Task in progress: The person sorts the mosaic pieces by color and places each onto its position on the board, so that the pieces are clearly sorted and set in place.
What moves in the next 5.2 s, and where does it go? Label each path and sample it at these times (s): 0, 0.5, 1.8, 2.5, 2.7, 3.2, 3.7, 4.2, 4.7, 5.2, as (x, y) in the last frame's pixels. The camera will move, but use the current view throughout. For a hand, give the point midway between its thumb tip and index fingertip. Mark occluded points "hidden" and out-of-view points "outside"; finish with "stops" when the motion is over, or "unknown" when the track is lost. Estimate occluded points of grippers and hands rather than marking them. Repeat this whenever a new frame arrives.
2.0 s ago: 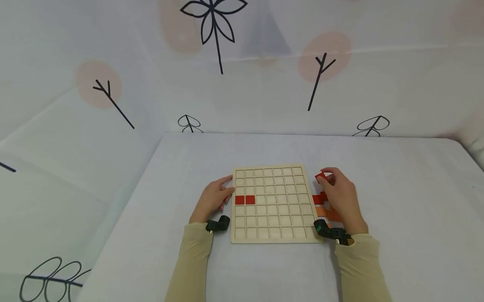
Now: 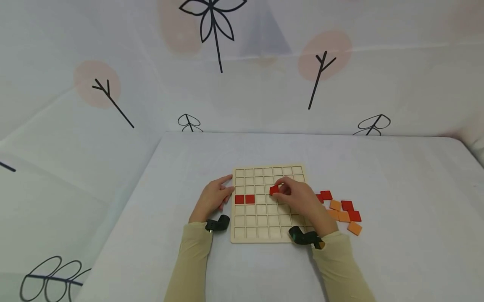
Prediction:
red square mosaic tile: (275, 190) (268, 193) (262, 198) stops
right hand: (280, 192) (275, 195) (270, 201) (269, 200) (270, 199) (272, 197) (279, 193) (290, 190) (301, 188) (309, 187)

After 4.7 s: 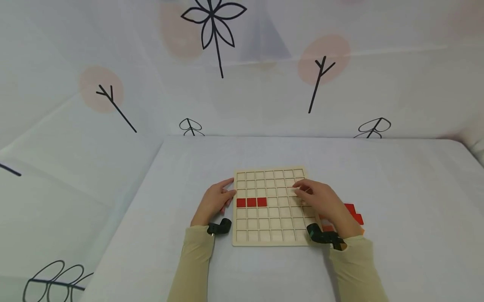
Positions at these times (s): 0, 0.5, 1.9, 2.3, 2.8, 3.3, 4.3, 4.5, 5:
red square mosaic tile: (328, 197) (328, 197) (328, 197) (328, 197) (328, 196) (328, 195) (327, 189) (326, 187) (320, 187)
right hand: (301, 191) (310, 190) (338, 188) (335, 194) (333, 199) (335, 197) (333, 188) (331, 187) (326, 187)

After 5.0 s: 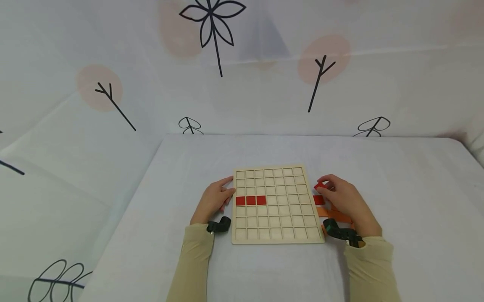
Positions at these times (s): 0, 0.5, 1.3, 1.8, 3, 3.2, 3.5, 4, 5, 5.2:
red square mosaic tile: (319, 186) (314, 188) (301, 189) (294, 192) (278, 197) (276, 199) (275, 200) stops
right hand: (325, 186) (318, 188) (306, 191) (299, 193) (284, 198) (282, 199) stops

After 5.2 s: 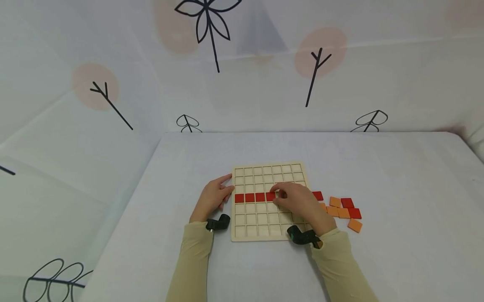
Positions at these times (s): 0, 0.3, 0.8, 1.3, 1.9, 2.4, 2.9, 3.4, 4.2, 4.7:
red square mosaic tile: (318, 195) (318, 195) (318, 195) (318, 195) (318, 195) (318, 195) (318, 195) (318, 195) (318, 190) (317, 186)
right hand: (279, 198) (280, 197) (286, 193) (294, 189) (309, 186) (319, 187) (324, 189) (324, 191) (325, 193) (323, 187)

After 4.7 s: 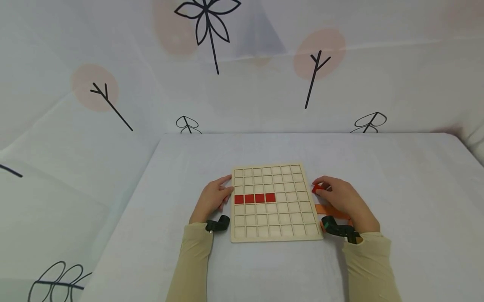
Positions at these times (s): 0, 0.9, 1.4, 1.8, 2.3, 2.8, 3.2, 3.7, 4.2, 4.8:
red square mosaic tile: (316, 188) (313, 187) (311, 187) (306, 190) (300, 191) (291, 193) (284, 195) stops
right hand: (322, 189) (319, 189) (317, 189) (311, 191) (308, 191) (299, 194) (293, 197) stops

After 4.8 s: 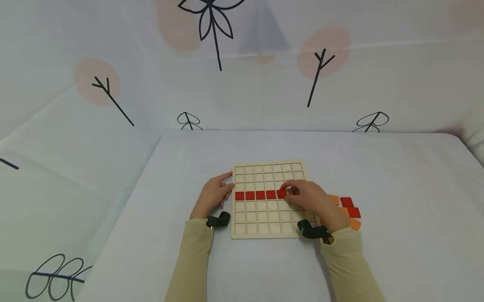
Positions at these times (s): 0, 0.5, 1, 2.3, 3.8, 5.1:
right hand: (291, 195) (291, 195) (290, 197) (292, 199) (339, 196) (354, 205)

